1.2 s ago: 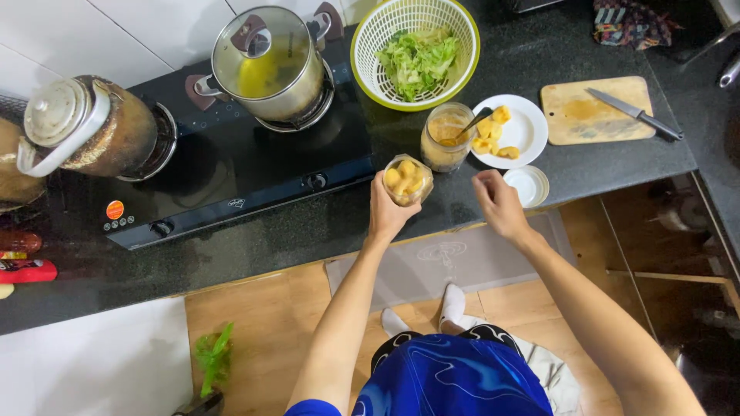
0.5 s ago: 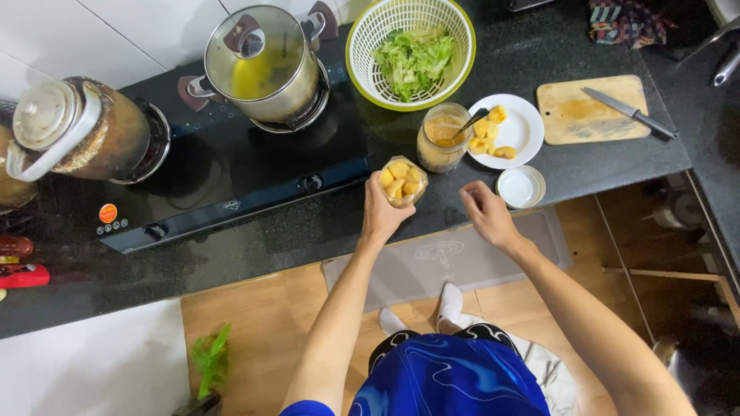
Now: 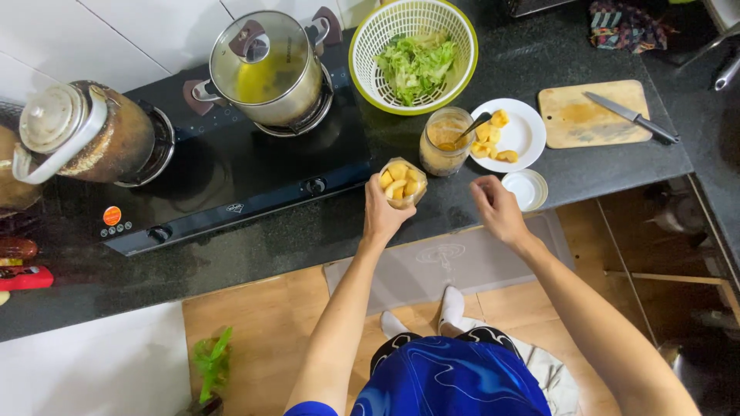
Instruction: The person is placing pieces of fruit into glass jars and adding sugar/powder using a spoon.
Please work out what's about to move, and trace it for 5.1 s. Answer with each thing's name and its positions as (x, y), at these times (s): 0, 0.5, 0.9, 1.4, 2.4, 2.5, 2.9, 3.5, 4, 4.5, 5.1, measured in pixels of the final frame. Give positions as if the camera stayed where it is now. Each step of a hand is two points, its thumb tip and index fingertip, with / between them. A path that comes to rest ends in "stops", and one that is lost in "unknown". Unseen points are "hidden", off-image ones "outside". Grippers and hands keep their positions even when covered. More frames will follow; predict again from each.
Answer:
small glass jar of yellow fruit pieces: (402, 185) (393, 187) (401, 182) (411, 181) (416, 175) (416, 174) (416, 174) (416, 174) (413, 180) (414, 175) (414, 174)
metal spoon: (468, 131) (468, 131) (460, 135) (460, 139) (476, 128) (476, 127) (471, 131) (440, 163) (466, 129) (461, 138) (475, 132)
left hand: (413, 205)/(383, 174) (402, 202)/(373, 167) (409, 200)/(381, 162) (418, 208)/(390, 162) stops
right hand: (474, 187)/(475, 186) (493, 147)/(497, 144) (464, 116)/(467, 116) (468, 133)/(469, 134) (527, 106)/(509, 121) (529, 107)/(511, 121) (524, 109)/(507, 124) (470, 150)/(464, 157) (508, 109)/(494, 123) (469, 128)/(467, 136) (519, 109)/(503, 125)

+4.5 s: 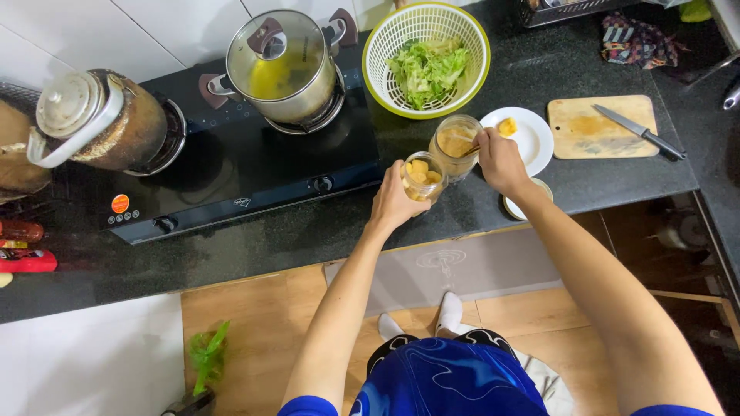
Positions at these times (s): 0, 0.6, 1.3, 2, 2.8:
small glass jar of yellow fruit pieces: (423, 178) (424, 177) (424, 177) (422, 185) (409, 189)
metal spoon: (472, 143) (486, 138) (492, 134) (437, 179) (481, 144)
left hand: (429, 204)/(403, 161) (428, 203)/(404, 160) (428, 205)/(404, 161) (431, 209)/(401, 164) (419, 211)/(389, 173)
right hand: (481, 134)/(478, 142) (530, 119)/(513, 133) (546, 117)/(527, 130) (459, 175)/(458, 170) (509, 125)/(498, 137)

